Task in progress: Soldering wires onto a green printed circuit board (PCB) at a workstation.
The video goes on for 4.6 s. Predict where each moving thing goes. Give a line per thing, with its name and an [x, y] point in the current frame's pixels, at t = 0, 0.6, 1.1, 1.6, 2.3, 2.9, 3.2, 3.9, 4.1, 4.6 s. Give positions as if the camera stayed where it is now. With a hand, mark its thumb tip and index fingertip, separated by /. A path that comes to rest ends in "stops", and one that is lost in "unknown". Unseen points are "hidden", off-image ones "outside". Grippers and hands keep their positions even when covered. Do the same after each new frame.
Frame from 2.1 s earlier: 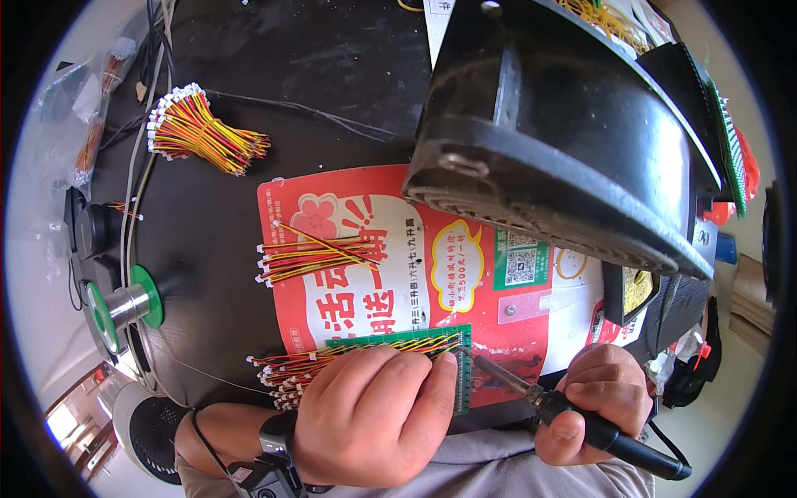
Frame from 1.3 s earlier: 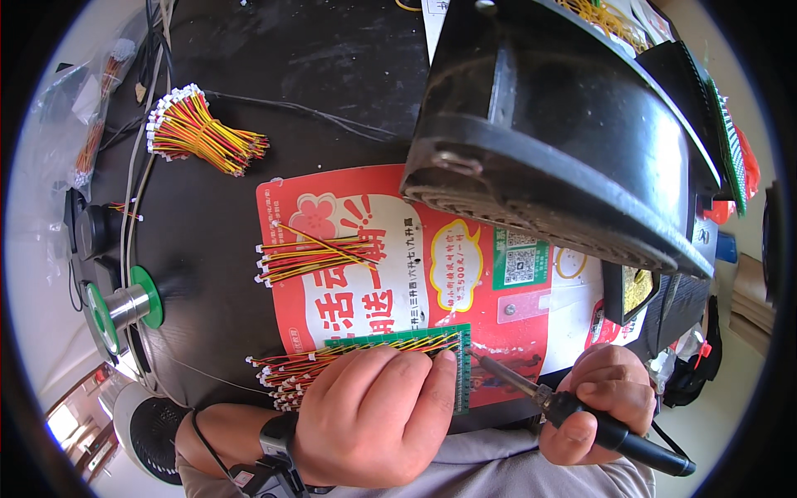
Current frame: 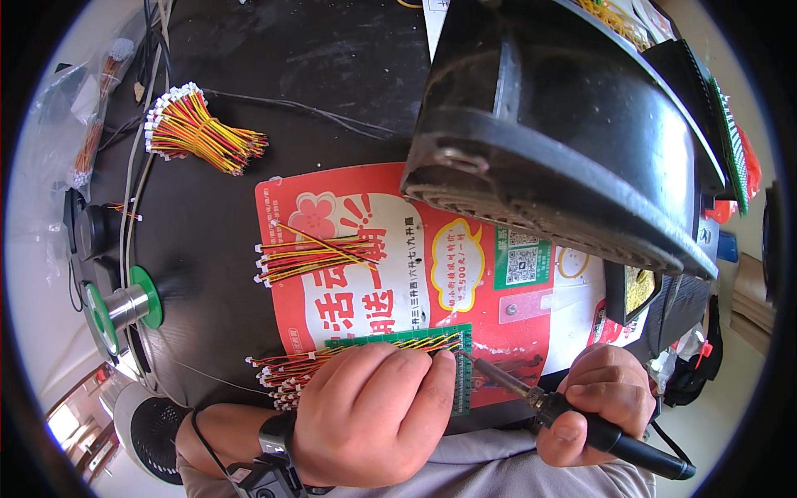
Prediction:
black-handled soldering iron: [570, 416] [582, 420] [586, 416] [587, 423] [586, 421] [580, 417] [574, 415] [569, 414] [577, 418] [577, 417]
green circuit board with attached wires: [412, 345] [448, 334] [412, 343] stops
red-yellow-black wire with white connector: [325, 244] [325, 244] [322, 235] [407, 412] [454, 418] [439, 354] [441, 345] stops
right hand: [551, 430]/[579, 391] [580, 444]/[597, 395] [567, 424]/[592, 388] [563, 438]/[596, 395] [577, 449]/[596, 396] [573, 435]/[593, 391] [564, 429]/[587, 389] [551, 427]/[580, 388] [559, 437]/[586, 394] [569, 442]/[590, 395]

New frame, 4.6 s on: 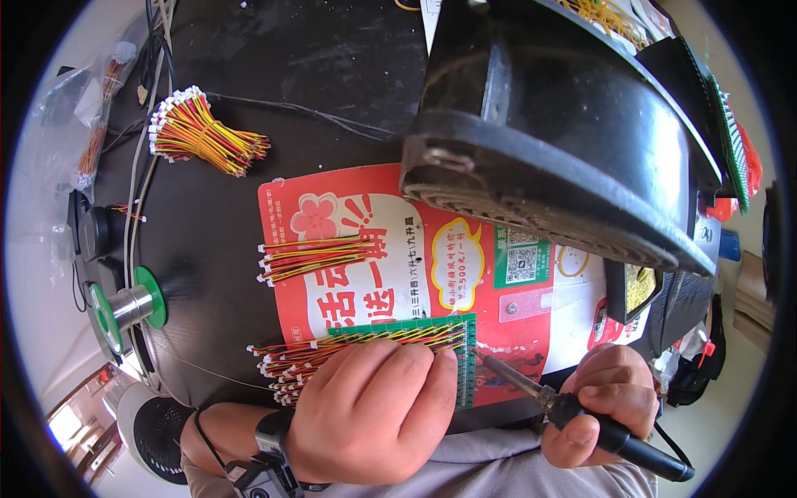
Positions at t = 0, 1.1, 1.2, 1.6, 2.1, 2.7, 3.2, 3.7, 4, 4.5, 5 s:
right hand: [570, 439]/[591, 393] [554, 422]/[582, 387] [555, 422]/[582, 387] [571, 433]/[593, 391] [566, 436]/[588, 392] [566, 427]/[589, 389] [557, 420]/[582, 387] [560, 424]/[585, 386] [551, 428]/[581, 391] [574, 438]/[595, 395] [585, 430]/[598, 393]

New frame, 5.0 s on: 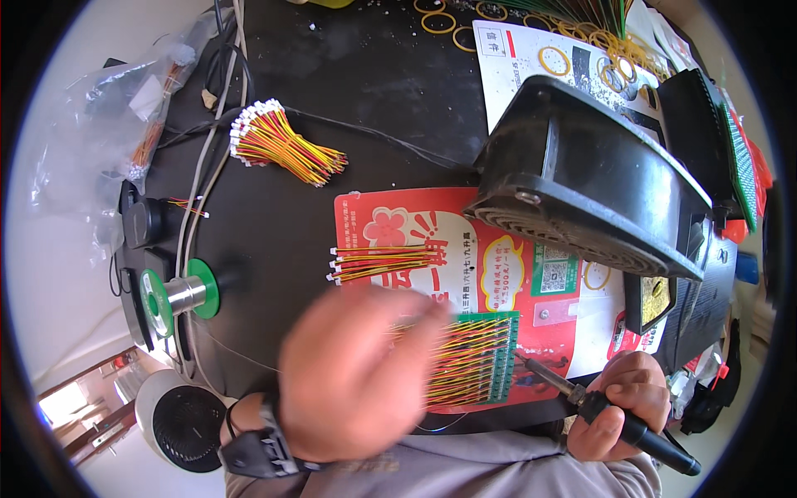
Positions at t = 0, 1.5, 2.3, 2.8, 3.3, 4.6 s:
black-handled soldering iron: [603, 412] [699, 366] [610, 418] [599, 414] stops
green circuit board with attached wires: [467, 357] [467, 357] [467, 357] [460, 342] stops
red-yellow-black wire with white connector: hidden [321, 340] [468, 399] [482, 360] [484, 346] [485, 348]
left hand: [408, 328]/[428, 313] [360, 347]/[361, 341] [461, 388]/[483, 379] [467, 379]/[493, 369] [462, 376]/[485, 352] [467, 382]/[491, 352]
right hand: [601, 422]/[614, 393] [665, 357]/[700, 331] [585, 433]/[621, 397] [587, 438]/[608, 396] [582, 428]/[608, 391] [587, 432]/[610, 393]

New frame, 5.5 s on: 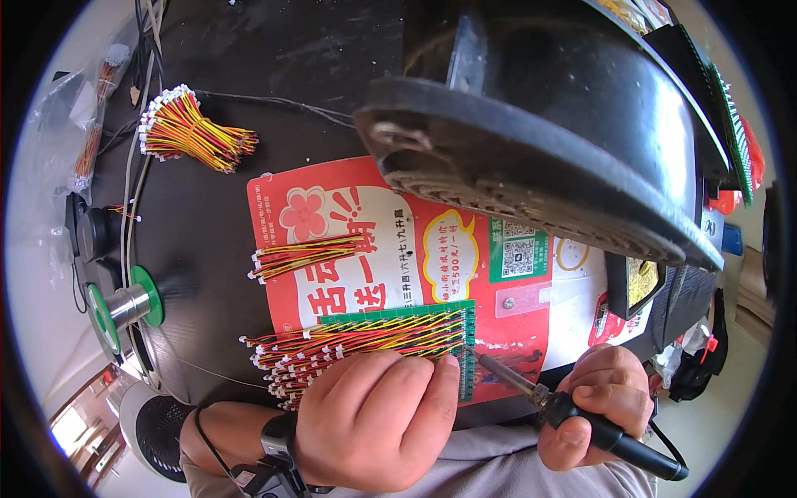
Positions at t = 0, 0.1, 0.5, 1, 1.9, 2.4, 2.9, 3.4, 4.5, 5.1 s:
red-yellow-black wire with white connector: hidden hidden hidden hidden hidden hidden hidden hidden [413, 415] [444, 364]
left hand: [427, 381]/[445, 362] [431, 380]/[450, 361] [427, 382]/[449, 359] [428, 381]/[451, 357] [420, 376]/[441, 358] [426, 375]/[452, 354] [404, 364]/[426, 347] [246, 265]/[261, 239] [417, 401]/[430, 394] [429, 380]/[444, 371]

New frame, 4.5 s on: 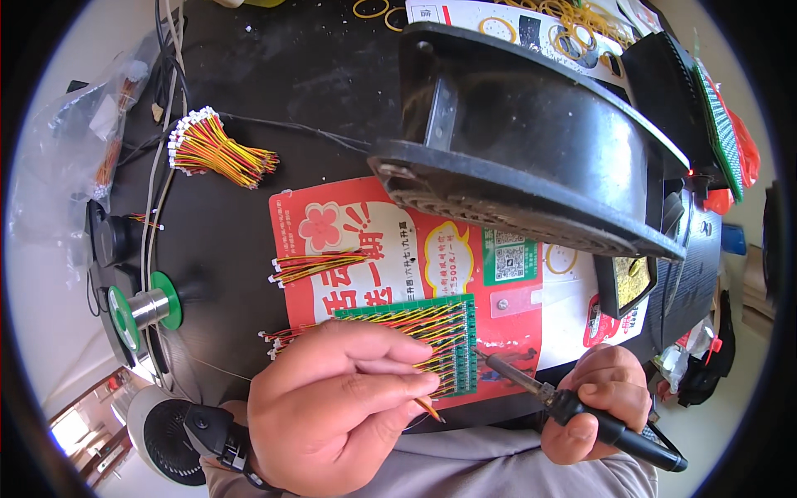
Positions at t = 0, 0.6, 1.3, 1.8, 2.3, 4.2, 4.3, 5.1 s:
red-yellow-black wire with white connector: [418, 401] [448, 361] [443, 348] [443, 347] [442, 363] hidden hidden [442, 350]
left hand: [422, 390]/[433, 381] [434, 376]/[447, 366] [421, 376]/[442, 352] [423, 376]/[442, 352] [434, 379]/[456, 363] unknown

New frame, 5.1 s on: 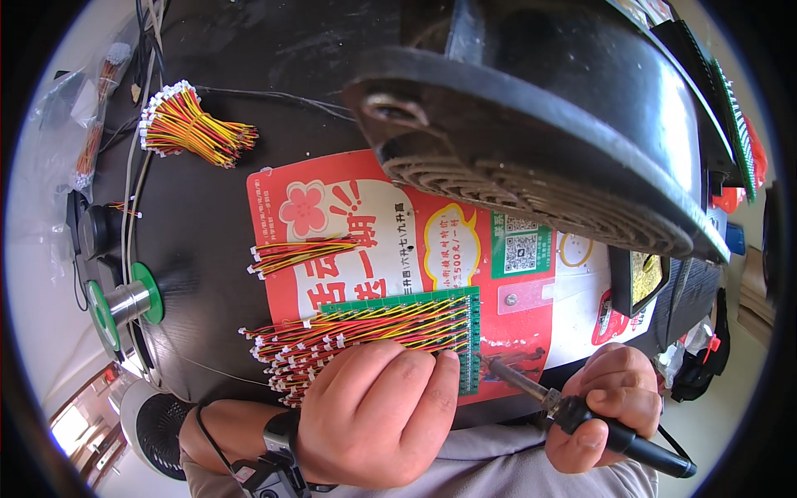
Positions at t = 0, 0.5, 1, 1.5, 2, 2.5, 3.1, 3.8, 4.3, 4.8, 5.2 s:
red-yellow-black wire with white connector: hidden hidden hidden [287, 315] [392, 359] [420, 394] [452, 355] stops
left hand: [426, 374]/[446, 358] [419, 372]/[433, 358] [249, 262]/[261, 236] [237, 286]/[248, 275] [383, 388]/[391, 365] [438, 389]/[463, 385] [432, 373]/[455, 361] [431, 379]/[451, 349] [434, 379]/[451, 350] [434, 372]/[452, 351] [434, 378]/[461, 355]
right hand: [578, 438]/[597, 398] [585, 435]/[601, 393] [581, 425]/[599, 389] [575, 434]/[594, 395] [569, 423]/[595, 394] [573, 440]/[597, 396] [591, 428]/[605, 391] [576, 427]/[595, 386] [575, 434]/[598, 391] unknown

